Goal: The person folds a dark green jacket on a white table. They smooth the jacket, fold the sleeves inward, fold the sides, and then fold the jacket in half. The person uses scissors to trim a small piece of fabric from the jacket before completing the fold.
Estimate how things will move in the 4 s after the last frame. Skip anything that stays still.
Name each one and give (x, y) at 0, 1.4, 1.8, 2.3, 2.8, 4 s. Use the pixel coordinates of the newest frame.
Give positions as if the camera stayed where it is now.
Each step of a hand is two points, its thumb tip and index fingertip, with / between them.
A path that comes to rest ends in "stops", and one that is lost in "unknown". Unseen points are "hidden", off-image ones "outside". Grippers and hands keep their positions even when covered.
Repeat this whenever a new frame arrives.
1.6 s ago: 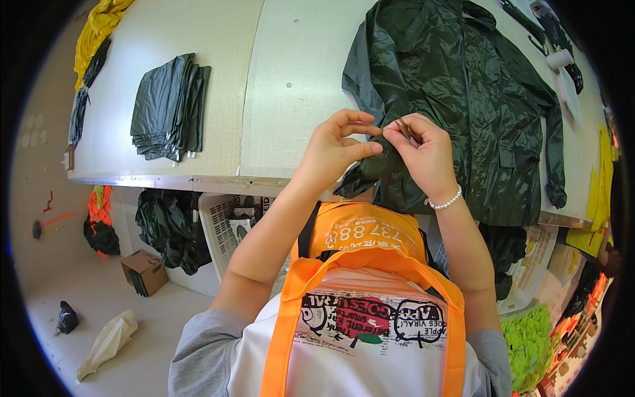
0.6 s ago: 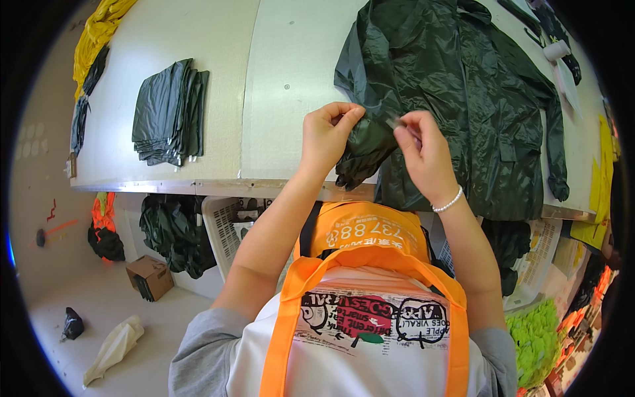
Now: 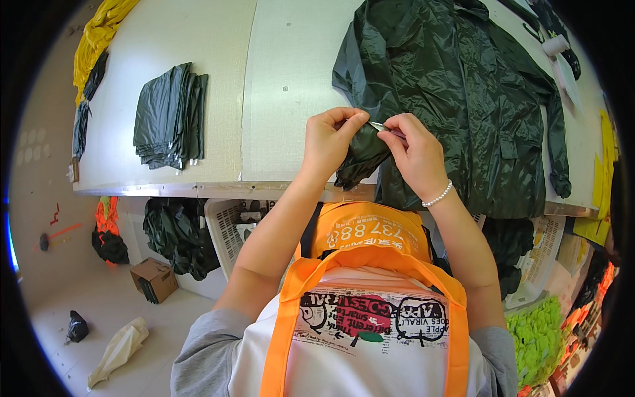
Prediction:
dark green rain jacket: (458, 95) (443, 91) (444, 98) (462, 94) stops
small thread snips: (388, 130) (418, 113) (424, 152) (441, 160) (433, 158) (426, 148)
left hand: (364, 116)/(363, 117) (297, 290)/(290, 288) (383, 159)/(386, 154) (381, 147)/(386, 154) (385, 145)/(391, 153) (381, 131)/(393, 144)
right hand: (382, 135)/(391, 127) (403, 120)/(404, 122) (404, 159)/(410, 164) (412, 162)/(420, 154) (409, 152)/(417, 147) (418, 153)/(427, 144)

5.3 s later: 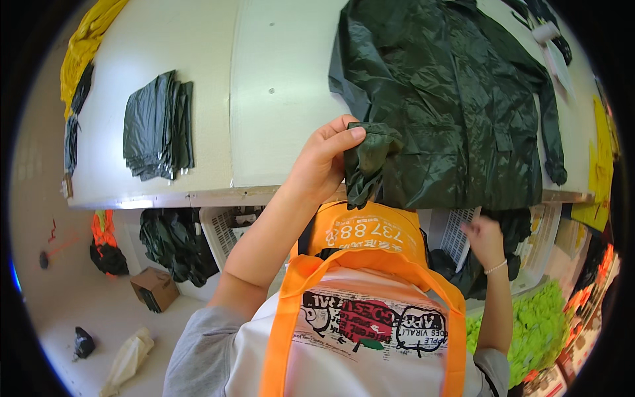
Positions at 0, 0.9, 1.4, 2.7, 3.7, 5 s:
dark green rain jacket: (451, 89) (462, 90) stops
small thread snips: (468, 227) (430, 153) (418, 153) (425, 163) (441, 149) (417, 151)
left hand: (357, 129)/(361, 132) (391, 153)/(388, 152) (390, 148)/(388, 151) (390, 161)/(394, 149) (379, 148)/(384, 149) (385, 149)/(389, 149)
right hand: (464, 233)/(471, 232) (409, 142)/(415, 138) (412, 158)/(422, 155) (397, 158)/(401, 149) (435, 141)/(430, 137) (410, 153)/(418, 144)

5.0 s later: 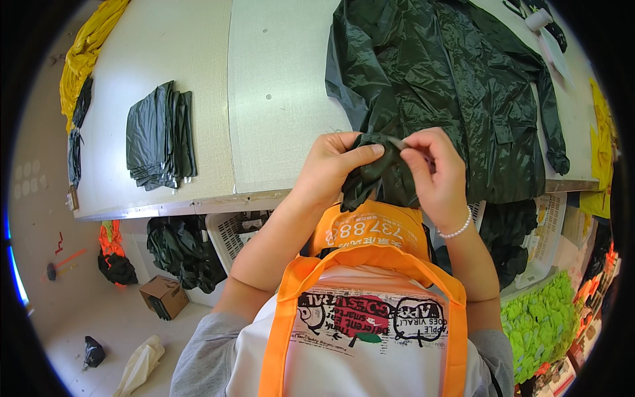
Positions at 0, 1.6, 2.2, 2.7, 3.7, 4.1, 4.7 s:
dark green rain jacket: (454, 84) (452, 83) (450, 82) (448, 95) (471, 104) (463, 100) (469, 93)
small thread snips: (410, 149) (393, 178) (461, 175) (431, 184) (493, 186) (528, 130) (528, 104)
left hand: (378, 149)/(382, 149) (328, 91)/(330, 90) (345, 151)/(334, 153) (356, 162)/(347, 165) (323, 161)/(326, 129) (491, 151)/(489, 132) (488, 110)/(479, 119)
right hand: (403, 152)/(411, 141) (383, 164)/(400, 167) (444, 158)/(457, 170) (421, 186)/(432, 173) (491, 187)/(492, 178) (523, 130)/(525, 122) (523, 107)/(525, 102)

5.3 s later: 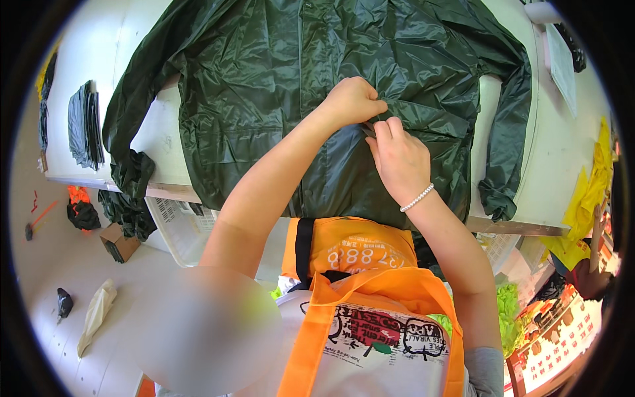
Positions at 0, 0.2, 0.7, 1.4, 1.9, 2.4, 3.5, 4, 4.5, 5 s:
dark green rain jacket: (319, 87) (319, 87) (321, 84) (328, 84) (337, 84) (342, 83) (421, 132) (441, 164) (462, 184) (456, 181)
small thread snips: (370, 130) (373, 130) (378, 131) (460, 148) (464, 153) (452, 147) (508, 220) (519, 218) (530, 233) (525, 237)
left hand: (381, 107)/(363, 112) (384, 105)/(363, 111) (385, 103)/(362, 114) (439, 149)/(446, 142) (438, 136)/(435, 132) (440, 135)/(436, 131) (498, 203)/(501, 181) (493, 219)/(506, 206) (503, 227)/(507, 221) (489, 217)/(499, 219)
right hand: (372, 140)/(382, 137) (376, 141)/(385, 139) (382, 141)/(386, 131) (452, 145)/(453, 147) (458, 153)/(460, 151) (450, 152)/(457, 148) (502, 226)/(507, 209) (506, 220)/(517, 206) (518, 232)/(527, 222) (518, 232)/(524, 230)

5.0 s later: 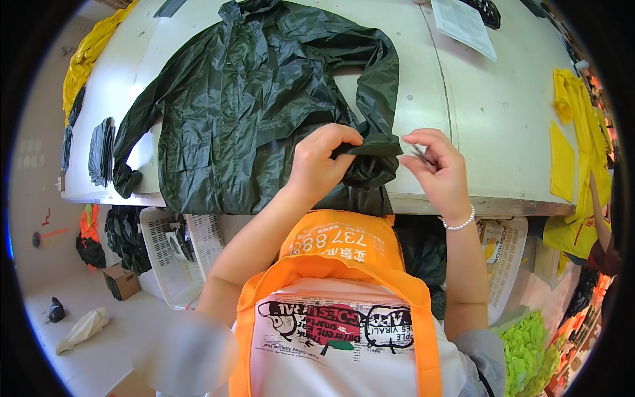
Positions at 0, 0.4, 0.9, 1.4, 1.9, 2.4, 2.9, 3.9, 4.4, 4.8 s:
small thread snips: (423, 157) (425, 153) (427, 162) (470, 224) (422, 132) (422, 154) (419, 133) (412, 156) (412, 156) (404, 156)
left hand: (349, 148)/(353, 140) (351, 148)/(353, 141) (346, 142)/(347, 133) (337, 123)/(328, 122) (358, 143)/(355, 128) (355, 126)/(364, 139) (376, 158)/(376, 142) (374, 154)/(373, 144) (372, 154)/(374, 144) (375, 158)/(378, 148)
right hand: (407, 156)/(409, 147) (403, 151)/(407, 143) (426, 152)/(421, 144) (469, 220)/(477, 219) (397, 127)/(399, 128) (396, 149)/(396, 137) (396, 131)/(397, 133) (400, 160)/(410, 153) (405, 161)/(415, 156) (398, 162)/(408, 155)

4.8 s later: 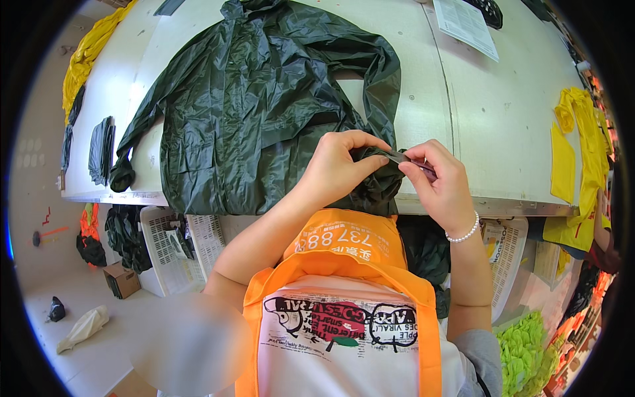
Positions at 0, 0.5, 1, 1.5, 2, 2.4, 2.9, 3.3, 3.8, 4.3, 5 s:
small thread snips: (409, 161) (435, 150) (419, 159) (498, 152) (485, 188) (413, 215) (406, 183) (394, 178) (406, 167) (408, 201) hidden
left hand: (380, 162)/(382, 152) (378, 153)/(382, 141) (334, 94)/(324, 84) (351, 131)/(349, 131) (367, 187)/(366, 174) (359, 174)/(362, 157) (353, 196)/(364, 180) (355, 191)/(362, 175) (355, 188)/(359, 169) (363, 174)/(360, 156) (229, 198)/(213, 176)
right hand: (402, 167)/(412, 161) (409, 171)/(414, 140) (401, 148)/(417, 151) (462, 139)/(478, 147) (448, 178)/(457, 184) (404, 220)/(413, 213) (398, 189)/(406, 184) (385, 187)/(393, 182) (392, 186)/(405, 165) (378, 228)/(403, 186) (363, 216)/(358, 197)

